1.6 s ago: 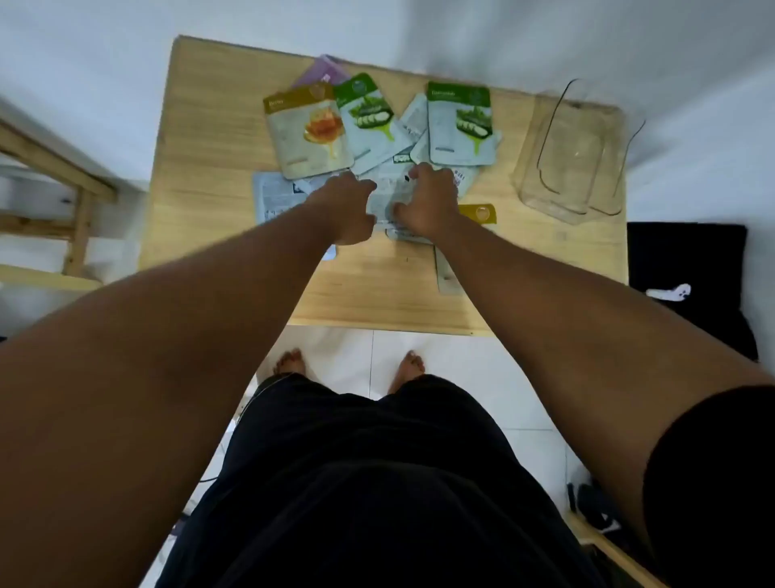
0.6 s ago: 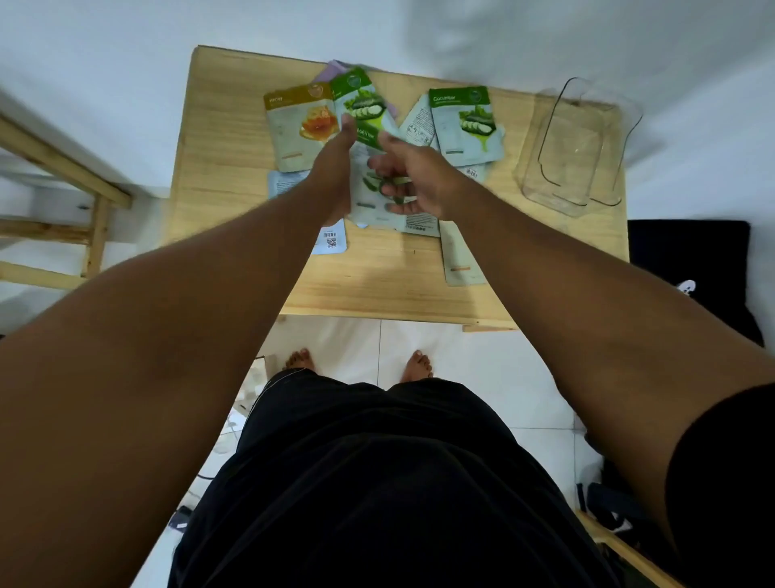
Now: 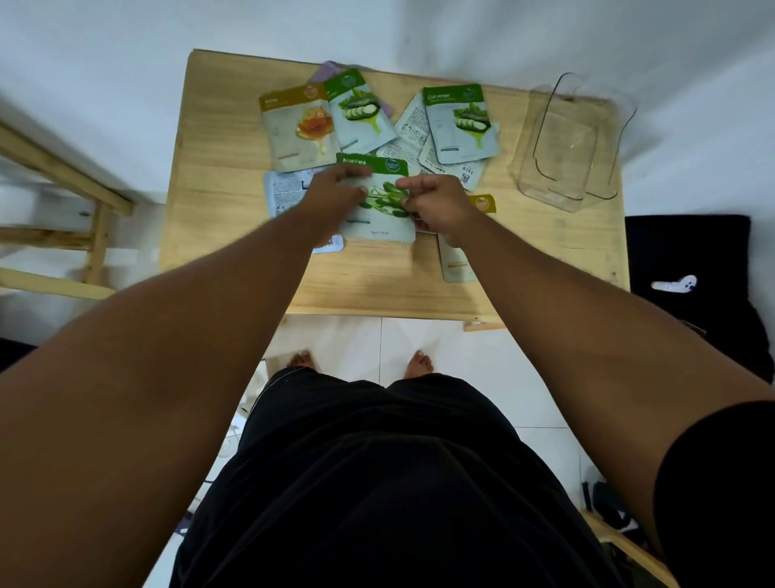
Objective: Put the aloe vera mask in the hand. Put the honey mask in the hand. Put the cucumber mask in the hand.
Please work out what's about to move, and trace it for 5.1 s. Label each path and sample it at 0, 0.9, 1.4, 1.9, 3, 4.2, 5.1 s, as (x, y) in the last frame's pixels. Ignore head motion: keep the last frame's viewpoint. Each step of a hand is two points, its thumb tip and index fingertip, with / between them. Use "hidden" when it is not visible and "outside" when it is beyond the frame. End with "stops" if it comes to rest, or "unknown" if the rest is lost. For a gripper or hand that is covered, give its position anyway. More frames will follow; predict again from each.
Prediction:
green aloe vera mask packet: (374, 198) (405, 221) (388, 219) (350, 171) hidden hidden hidden
yellow honey mask packet: (466, 239) (464, 239) (458, 228) (396, 165) (385, 135) hidden hidden
green cucumber mask packet: (460, 122) (460, 122) (460, 122) (460, 122) (456, 123) (328, 110) (228, 147)
left hand: (360, 198)/(367, 173) (393, 227)/(407, 212) (377, 225)/(393, 209) (349, 186)/(361, 172) (370, 149)/(385, 123) (322, 123)/(322, 107) (223, 169)/(228, 143)
right hand: (403, 205)/(396, 188) (451, 248)/(475, 222) (464, 224)/(468, 204) (414, 161)/(415, 137) (448, 137)/(459, 121) (351, 137)/(348, 102) (283, 153)/(305, 125)

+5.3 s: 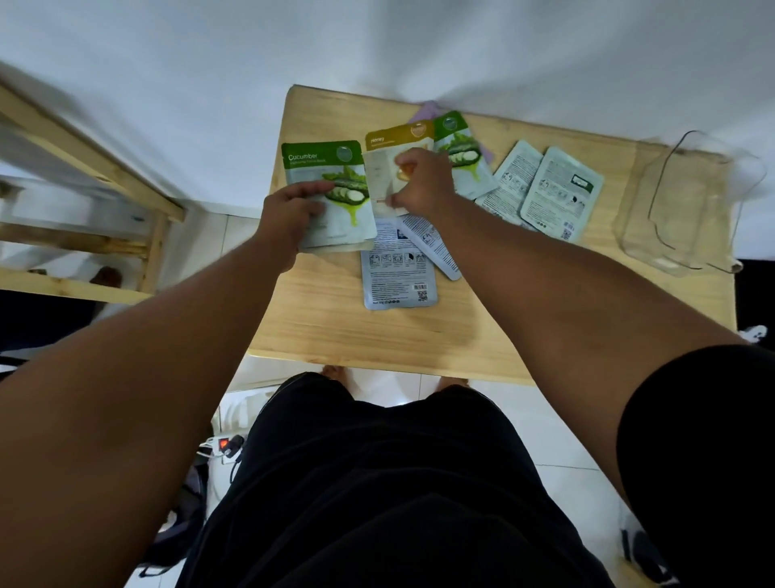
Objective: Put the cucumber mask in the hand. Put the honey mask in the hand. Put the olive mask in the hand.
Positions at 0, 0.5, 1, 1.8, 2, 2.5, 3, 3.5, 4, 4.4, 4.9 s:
green cucumber mask packet: (329, 194) (379, 157) hidden hidden hidden hidden hidden hidden hidden hidden hidden
yellow honey mask packet: (400, 167) (446, 109) (415, 175) (385, 188) (394, 177) (405, 177) hidden hidden hidden hidden hidden
green cucumber mask packet: (461, 156) hidden hidden (448, 161) (472, 128) (459, 152) (462, 196) (481, 211) (471, 193) (449, 184) (415, 177)
dark green olive mask packet: (562, 195) (562, 195) (562, 195) (562, 195) (562, 195) (562, 195) (562, 195) (565, 191) (550, 169) (491, 169) (464, 193)
left hand: (323, 217)/(334, 191) (372, 183)/(386, 152) (422, 186)/(425, 167) (386, 208)/(391, 182) (394, 197)/(399, 168) (433, 169)/(427, 164) (460, 217)/(471, 194) (477, 228)/(489, 208) (472, 213)/(477, 182) (481, 165)/(477, 177) (454, 202)/(442, 174)
right hand: (382, 203)/(398, 166) (463, 126)/(462, 97) (433, 200)/(435, 158) (448, 186)/(453, 162) (485, 146)/(479, 128) (454, 199)/(475, 140) (535, 181)/(564, 169) (541, 219)/(595, 196) (554, 198)/(576, 161) (482, 222)/(496, 167) (478, 210)/(479, 183)

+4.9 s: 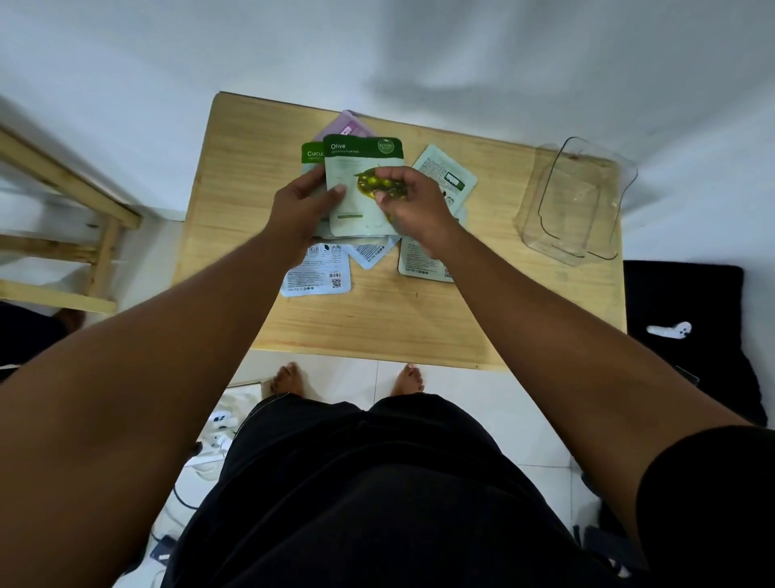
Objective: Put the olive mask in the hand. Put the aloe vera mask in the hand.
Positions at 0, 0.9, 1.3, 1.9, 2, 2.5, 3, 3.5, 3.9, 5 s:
dark green olive mask packet: (363, 186) (350, 189) (341, 191) (317, 174) (315, 177) (300, 200) (296, 195) (324, 234) (317, 219) hidden
dark green olive mask packet: (438, 183) (431, 186) (437, 166) (366, 160) (365, 166) (348, 192) (341, 209) (373, 253) (368, 229) hidden
green aloe vera mask packet: (427, 247) (427, 247) (427, 247) (427, 247) (427, 247) (427, 247) (427, 247) (432, 237) (433, 205) (360, 192)
left hand: (347, 191)/(340, 168) (343, 203)/(348, 181) (337, 204)/(340, 181) (336, 205)/(338, 167) (333, 209)/(335, 172) (307, 177)/(332, 177) (325, 223)/(323, 204) (357, 265)/(356, 245) (354, 244)/(352, 225) (317, 190)/(334, 181)
right hand: (375, 200)/(376, 176) (408, 212)/(435, 194) (440, 202)/(442, 171) (359, 213)/(365, 150) (369, 201)/(364, 170) (350, 217)/(362, 183) (409, 214)/(424, 218) (419, 260)/(448, 243) (452, 233)/(446, 203) (365, 219)/(373, 196)

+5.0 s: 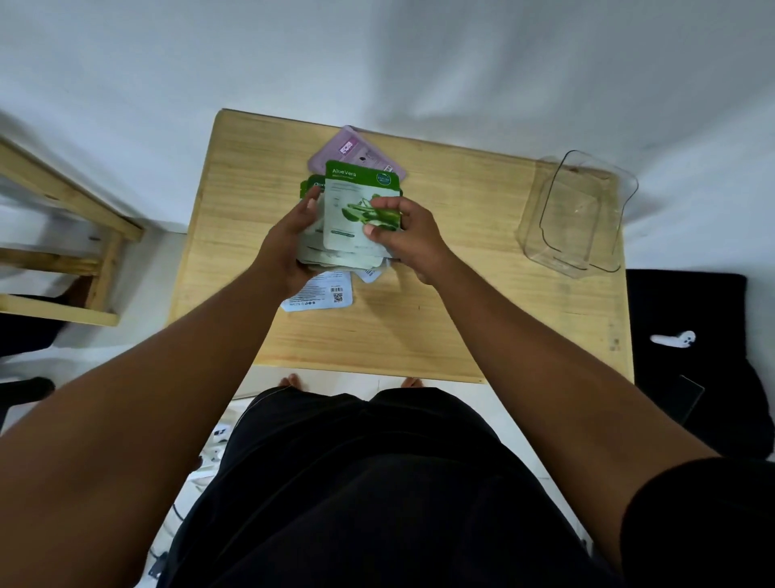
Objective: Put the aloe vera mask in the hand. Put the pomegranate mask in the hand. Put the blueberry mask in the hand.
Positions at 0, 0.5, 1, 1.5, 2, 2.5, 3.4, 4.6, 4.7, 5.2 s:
green aloe vera mask packet: (361, 207) (321, 205) (289, 196) (293, 189) (320, 133) (324, 140) (272, 174) hidden hidden hidden
pink pomegranate mask packet: (355, 155) (355, 155) (352, 165) (368, 176) (341, 175) (348, 195) (292, 227) (319, 198) (319, 235) hidden
blue blueberry mask packet: (371, 269) (371, 269) (371, 269) (371, 269) (371, 269) (371, 269) (353, 233) (323, 150) (319, 167) (316, 144)
left hand: (318, 206)/(335, 196) (309, 219)/(310, 196) (286, 220)/(279, 198) (290, 213)/(285, 191) (323, 208)/(323, 178) (321, 213)/(313, 168) (282, 241)/(276, 220) (314, 214)/(312, 188) (314, 207)/(317, 189) (294, 160)/(313, 139)
right hand: (366, 234)/(374, 211) (327, 224)/(352, 213) (345, 183)/(358, 162) (386, 173)/(379, 160) (309, 196)/(322, 176) (362, 204)/(366, 181) (354, 261)/(387, 218) (320, 189)/(314, 147) (299, 189)/(304, 154) (337, 190)/(343, 158)

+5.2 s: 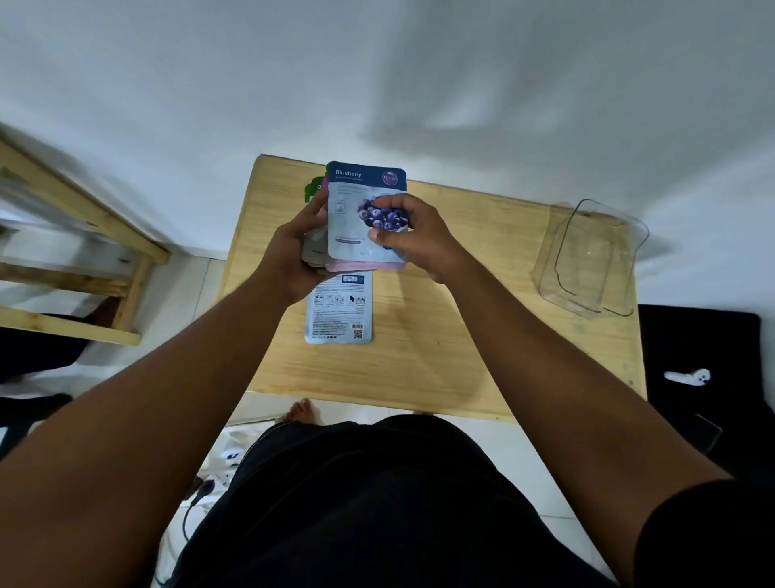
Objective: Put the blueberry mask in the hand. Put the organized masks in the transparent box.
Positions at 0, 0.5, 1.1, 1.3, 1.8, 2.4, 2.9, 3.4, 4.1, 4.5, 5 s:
blue blueberry mask packet: (367, 213) (331, 204) (277, 270) (279, 267) (305, 251) hidden hidden hidden hidden hidden hidden
blue blueberry mask packet: (339, 306) (339, 306) (338, 302) (335, 300) (371, 261) (367, 231) (392, 237) (410, 233) (422, 254) (427, 246) (427, 243)
left hand: (334, 211)/(351, 193) (318, 224)/(315, 199) (265, 288)/(264, 265) (264, 285)/(264, 262) (293, 269)/(292, 245) (353, 257)/(353, 226) (359, 236)/(364, 206) (395, 252)/(393, 248) (400, 269)/(416, 273) (395, 254)/(414, 262) (391, 248)/(403, 261)
right hand: (370, 238)/(376, 208) (338, 211)/(345, 203) (333, 324)/(357, 297) (332, 321)/(348, 295) (387, 263)/(385, 249) (364, 223)/(370, 211) (395, 256)/(403, 234) (422, 260)/(431, 249) (431, 269)/(430, 268) (439, 264)/(437, 264) (445, 258)/(439, 261)

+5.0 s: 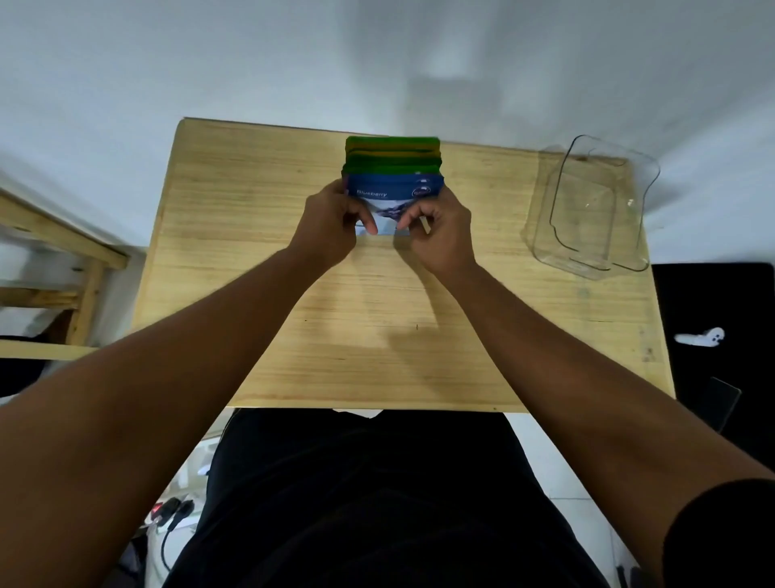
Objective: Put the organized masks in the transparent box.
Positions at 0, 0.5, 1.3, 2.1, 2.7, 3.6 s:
blue blueberry mask packet: (391, 204) (389, 196) (469, 100) (608, 195) (603, 206) (606, 214)
left hand: (346, 213)/(363, 229) (352, 203)/(369, 215) (421, 119)/(453, 81) (579, 213)/(596, 186) (583, 211)/(598, 194) (569, 235)/(586, 196)
right hand: (414, 220)/(407, 224) (415, 218)/(410, 217) (490, 149)/(496, 99) (632, 236)/(628, 192) (623, 228)/(621, 202) (624, 221)/(612, 221)

